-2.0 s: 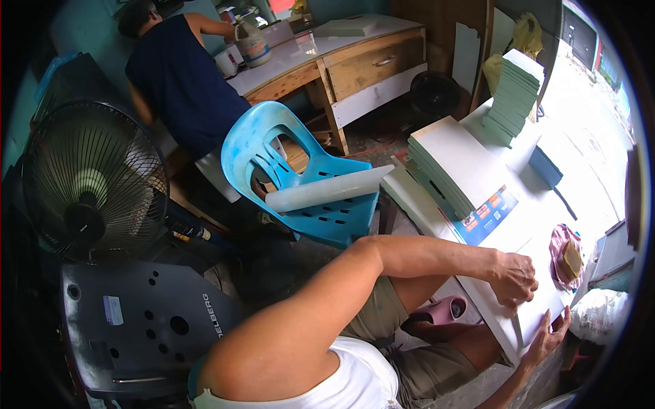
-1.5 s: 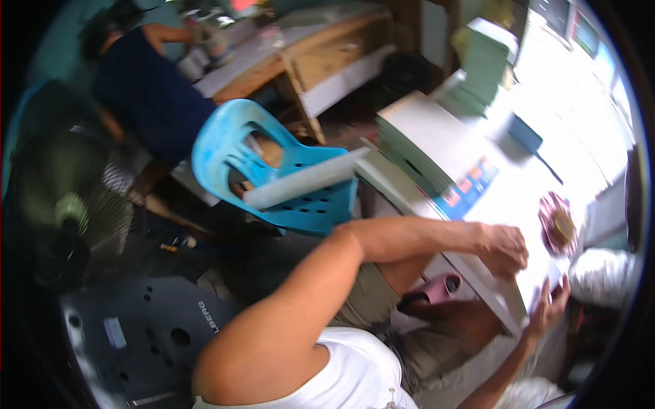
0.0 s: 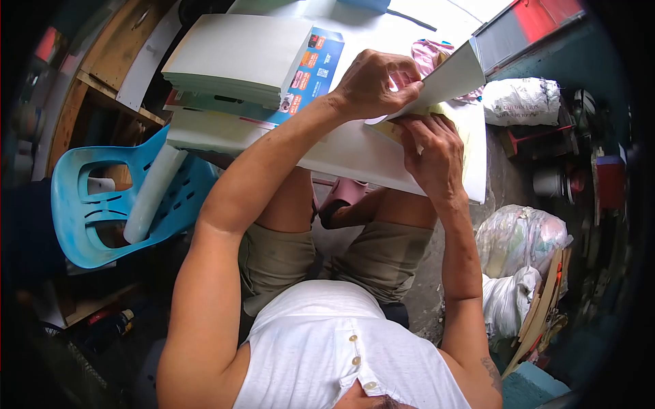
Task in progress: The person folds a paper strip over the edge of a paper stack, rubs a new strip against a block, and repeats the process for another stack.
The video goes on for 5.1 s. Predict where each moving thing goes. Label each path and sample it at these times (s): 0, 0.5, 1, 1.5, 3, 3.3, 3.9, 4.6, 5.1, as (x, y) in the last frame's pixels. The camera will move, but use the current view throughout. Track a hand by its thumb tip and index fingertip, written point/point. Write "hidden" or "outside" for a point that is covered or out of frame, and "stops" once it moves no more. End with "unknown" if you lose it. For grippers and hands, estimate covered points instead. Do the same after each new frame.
brown paper strip: (393, 130) (360, 251) (383, 227) (418, 207) (473, 66) (463, 62) (493, 50) (467, 76) (467, 75)
stapled white paper pad: (428, 121) (422, 133) (389, 118) (389, 121) (399, 119) stops
left hand: (419, 90)/(417, 81) (410, 109)/(419, 75) (366, 134)/(349, 98) (370, 169)/(358, 143) (458, 40)/(450, 37) (455, 51)/(440, 39) (434, 73)/(442, 38) (467, 122)/(490, 88) (464, 114)/(480, 80)
right hand: (404, 130)/(404, 124) (394, 216)/(400, 188) (403, 198)/(409, 168) (433, 176)/(437, 147) (491, 88)/(486, 93) (485, 74)/(484, 83) (519, 76)/(513, 82) (477, 91)/(474, 96) (480, 93)/(477, 100)

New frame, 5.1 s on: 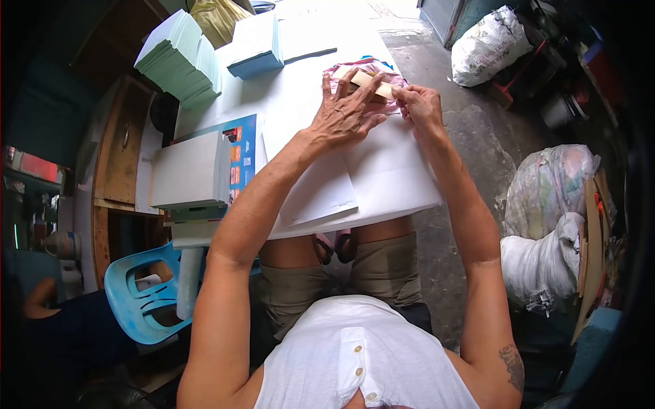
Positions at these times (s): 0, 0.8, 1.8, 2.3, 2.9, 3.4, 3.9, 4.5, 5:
brown paper strip: (368, 82) (417, 104) (367, 84) (372, 83) (415, 95) (446, 106) (433, 117) (327, 270) (324, 235)
left hand: (383, 122)/(382, 78) (395, 115)/(398, 71) (368, 90)/(340, 46) (390, 132)/(391, 76) (386, 124)/(386, 70) (337, 80)/(334, 58) (342, 80)/(316, 49) (230, 241)/(258, 225) (289, 243)/(291, 245)
right hand: (394, 88)/(395, 97) (444, 116)/(449, 119) (396, 90)/(397, 95) (399, 92)/(400, 97) (442, 110)/(444, 114) (482, 130)/(480, 126) (495, 159)/(499, 150) (368, 249)/(372, 248) (361, 216)/(366, 220)

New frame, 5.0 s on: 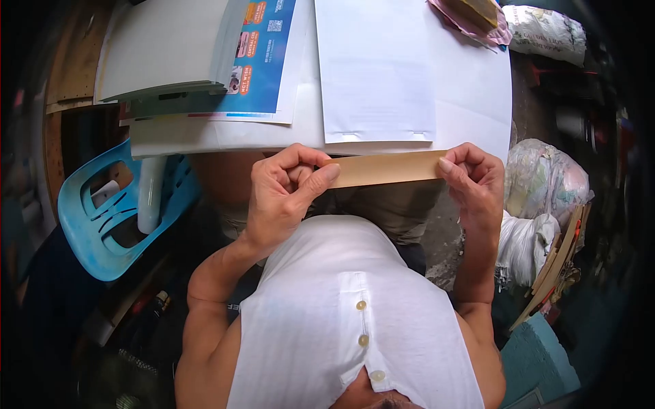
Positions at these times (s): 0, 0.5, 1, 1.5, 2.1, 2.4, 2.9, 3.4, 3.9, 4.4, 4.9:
brown paper strip: (387, 169) (380, 154) (379, 153) (380, 152) (379, 151) (378, 152) (381, 150) (380, 150) (389, 143) (392, 132) (399, 127)
left hand: (332, 170)/(330, 171) (320, 152)/(318, 157) (320, 149)/(317, 159) (320, 147)/(318, 160) (320, 149)/(319, 160) (324, 149)/(320, 160) (325, 147)/(321, 161) (324, 146)/(320, 160) (325, 138)/(318, 154) (310, 158)/(279, 147) (377, 138)/(365, 82)
right hand: (443, 160)/(442, 166) (435, 145)/(437, 157) (433, 145)/(436, 157) (434, 142)/(436, 156) (434, 141)/(438, 157) (432, 139)/(438, 155) (434, 137)/(440, 153) (433, 137)/(438, 153) (436, 129)/(448, 145) (452, 112)/(467, 121) (405, 118)/(437, 112)

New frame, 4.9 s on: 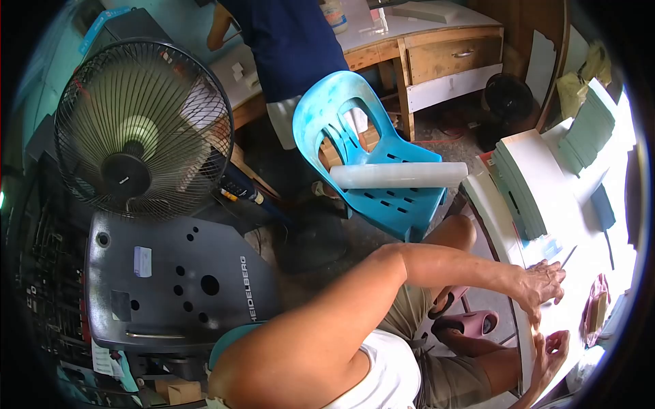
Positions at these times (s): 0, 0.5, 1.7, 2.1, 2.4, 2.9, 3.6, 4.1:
brown paper strip: (537, 335) (532, 326) (535, 330) (534, 339) (534, 334) (535, 333) (527, 331) (523, 327)
left hand: (530, 330)/(549, 304) (540, 316)/(557, 298) (532, 313)/(562, 301) (532, 337)/(559, 322) (529, 326)/(554, 323) (524, 315)/(551, 316) (571, 296)/(589, 273) (575, 291)/(588, 272)
right hand: (544, 334)/(552, 344) (544, 335)/(550, 342) (540, 347)/(561, 332) (540, 338)/(570, 313) (543, 341)/(569, 315) (546, 348)/(570, 321) (524, 380)/(526, 371) (512, 357)/(517, 354)

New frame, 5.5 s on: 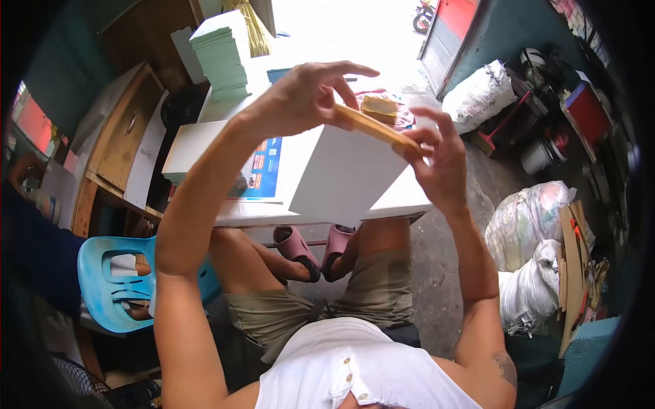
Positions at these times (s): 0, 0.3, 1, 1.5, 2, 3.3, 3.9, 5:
brown paper strip: (377, 128) (358, 74) (345, 221) (341, 219) (343, 218) (340, 212) stops
stapled white paper pad: (348, 172) (354, 92) (336, 171) (336, 172) (335, 172) (333, 169) (339, 171) (342, 173)
left hand: (353, 123)/(376, 78) (321, 75)/(340, 34) (331, 218)/(337, 205) (329, 216)/(334, 204) (328, 215)/(331, 193) (311, 216)/(320, 180) (307, 209)/(308, 204) (307, 208)/(307, 206)
right hand: (399, 146)/(413, 110) (396, 79)/(399, 54) (364, 218)/(361, 204) (363, 217)/(362, 205) (359, 219)/(364, 205) (371, 215)/(370, 184) (379, 206)/(380, 202) (374, 204)/(380, 199)

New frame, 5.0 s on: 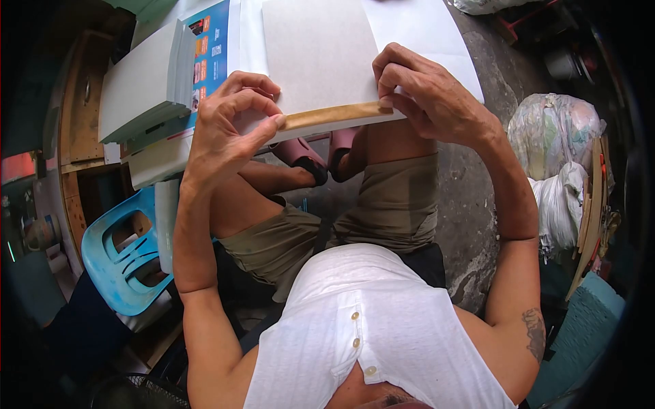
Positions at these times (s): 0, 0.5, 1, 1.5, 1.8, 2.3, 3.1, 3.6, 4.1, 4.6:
right hand: (385, 99)/(395, 93) (387, 97)/(396, 92) (389, 57)/(382, 36) (393, 101)/(385, 96) (389, 104)/(378, 99) (384, 101)/(387, 99) (395, 102)/(385, 100) (401, 112)/(402, 106) (400, 98)/(400, 97) (397, 97)/(397, 94)

